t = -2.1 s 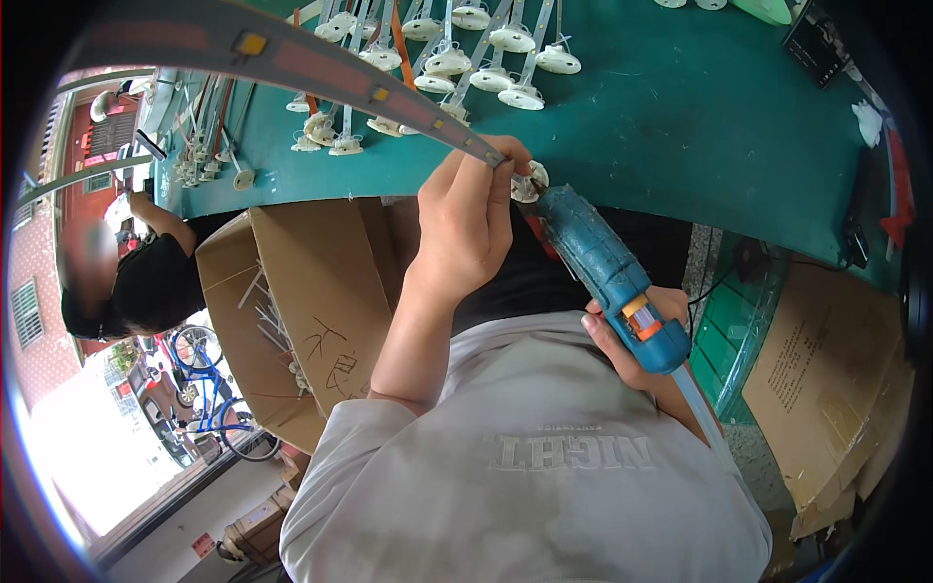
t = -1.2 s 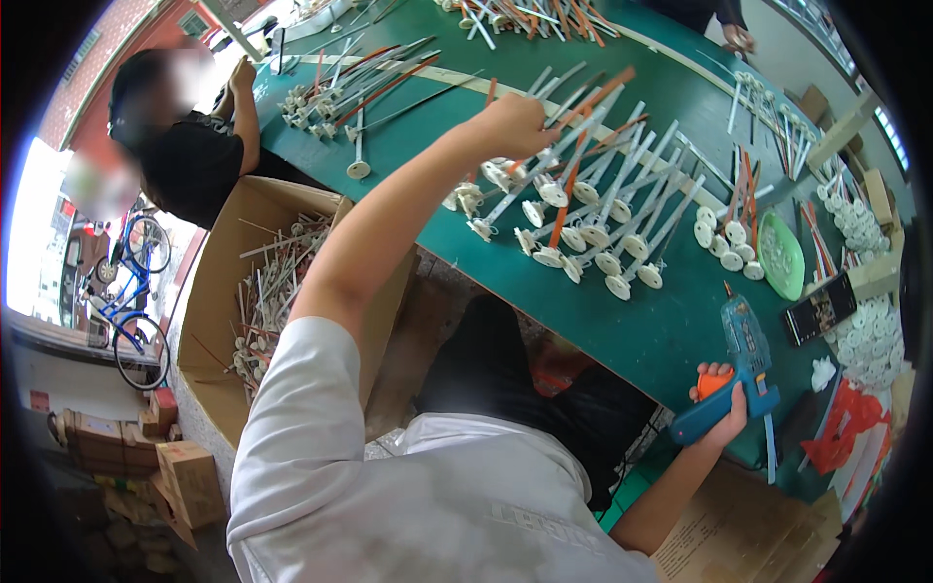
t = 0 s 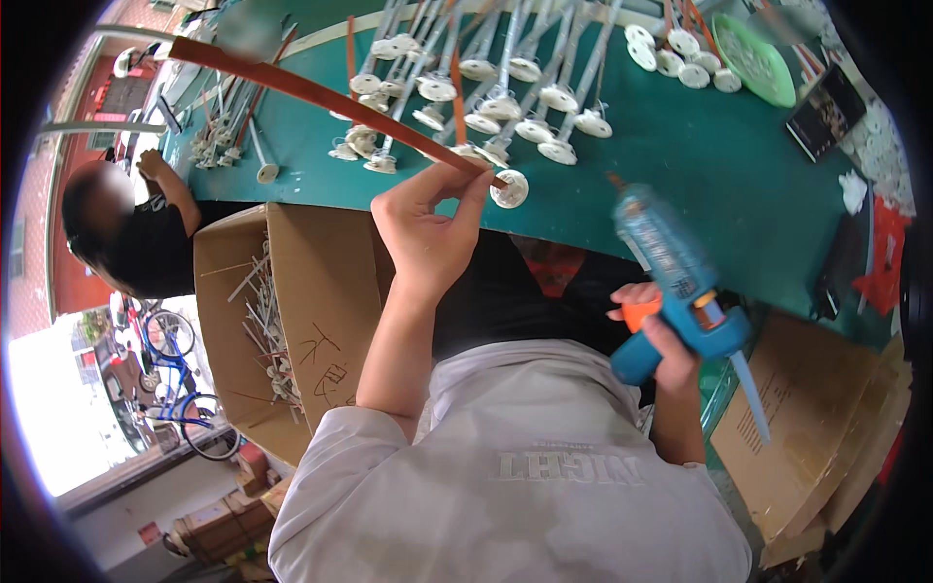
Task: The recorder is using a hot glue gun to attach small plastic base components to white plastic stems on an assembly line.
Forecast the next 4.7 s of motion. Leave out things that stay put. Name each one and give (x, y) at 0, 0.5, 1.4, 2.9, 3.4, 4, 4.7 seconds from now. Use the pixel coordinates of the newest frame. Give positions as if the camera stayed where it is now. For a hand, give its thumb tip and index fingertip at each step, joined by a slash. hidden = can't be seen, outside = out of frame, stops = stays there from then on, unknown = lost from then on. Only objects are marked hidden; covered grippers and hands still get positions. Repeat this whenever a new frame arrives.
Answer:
blue hot glue gun: (674, 277) (597, 284) (580, 301) (584, 303) (588, 300) (748, 240) (724, 243)
LED strip with round white base: (347, 106) (362, 117) (415, 117) (360, 112) (410, 82) hidden hidden
left hand: (488, 176)/(486, 163) (510, 189)/(508, 178) (493, 175)/(499, 167) (505, 192)/(517, 201) (516, 188)/(524, 188) (359, 19)/(361, 18) (250, 91)/(249, 94)
right hand: (649, 324)/(645, 293) (572, 321)/(575, 319) (572, 336)/(584, 329) (568, 344)/(584, 340) (577, 356)/(587, 335) (760, 285)/(729, 267) (716, 288)/(694, 260)

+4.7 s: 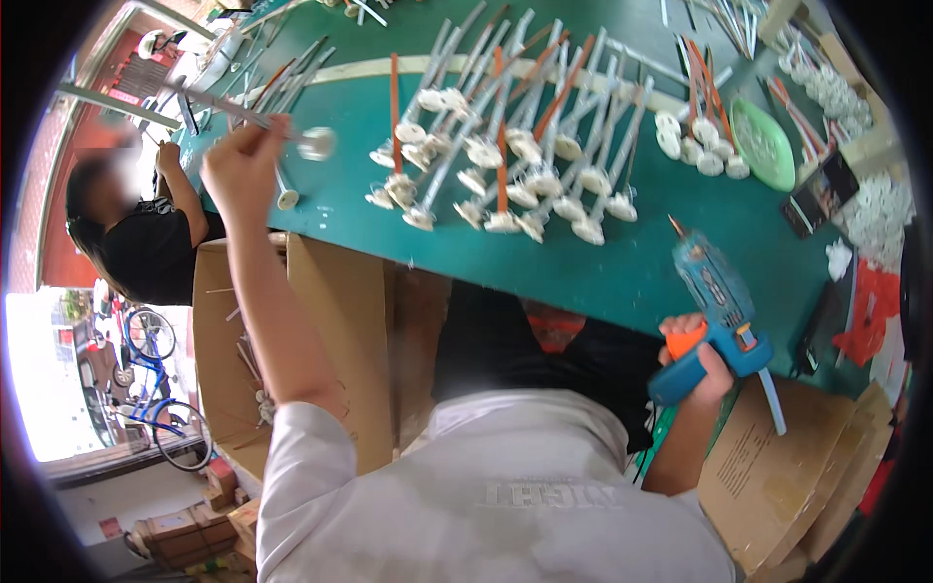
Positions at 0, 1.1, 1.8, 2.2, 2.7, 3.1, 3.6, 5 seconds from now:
blue hot glue gun: (717, 309) (593, 356) (608, 352) (611, 360) (613, 350) (611, 347) (606, 355) (604, 352)
LED strip with round white base: (245, 114) (407, 179) (403, 196) (468, 171) (393, 202) (380, 231) (382, 211) (388, 181)
left hand: (287, 117)/(284, 120) (550, 267)/(546, 262) (550, 268)/(546, 266) (541, 263)/(547, 261) (551, 255)/(555, 264) (547, 257)/(555, 266) (551, 259)/(555, 265) (557, 257)/(558, 263)
right hand: (708, 349)/(689, 323) (577, 392)/(584, 392) (587, 388)/(594, 389) (592, 398)/(596, 388) (592, 387)/(594, 384) (590, 387)/(594, 386) (584, 395)/(588, 396) (588, 388)/(599, 390)

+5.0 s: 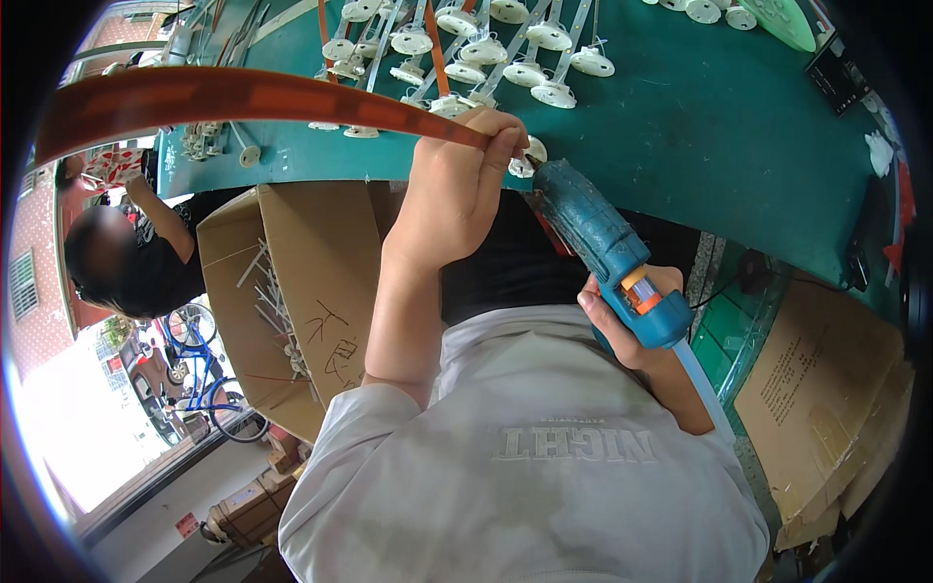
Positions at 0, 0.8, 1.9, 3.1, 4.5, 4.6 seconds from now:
blue hot glue gun: (606, 248) (594, 259) (795, 192) (652, 250) (588, 251) (588, 251)
LED strip with round white base: (292, 98) (308, 72) hidden hidden hidden hidden
LED strip with round white base: hidden hidden hidden (315, 108) (306, 84) (304, 82)
left hand: (516, 131)/(523, 140) (517, 131)/(525, 140) outside (465, 137)/(462, 128) (497, 147)/(488, 129) (498, 147)/(489, 129)
right hand: (589, 294)/(605, 297) (579, 304)/(601, 301) (804, 246)/(774, 216) (628, 304)/(623, 275) (575, 296)/(579, 284) (575, 295)/(579, 284)

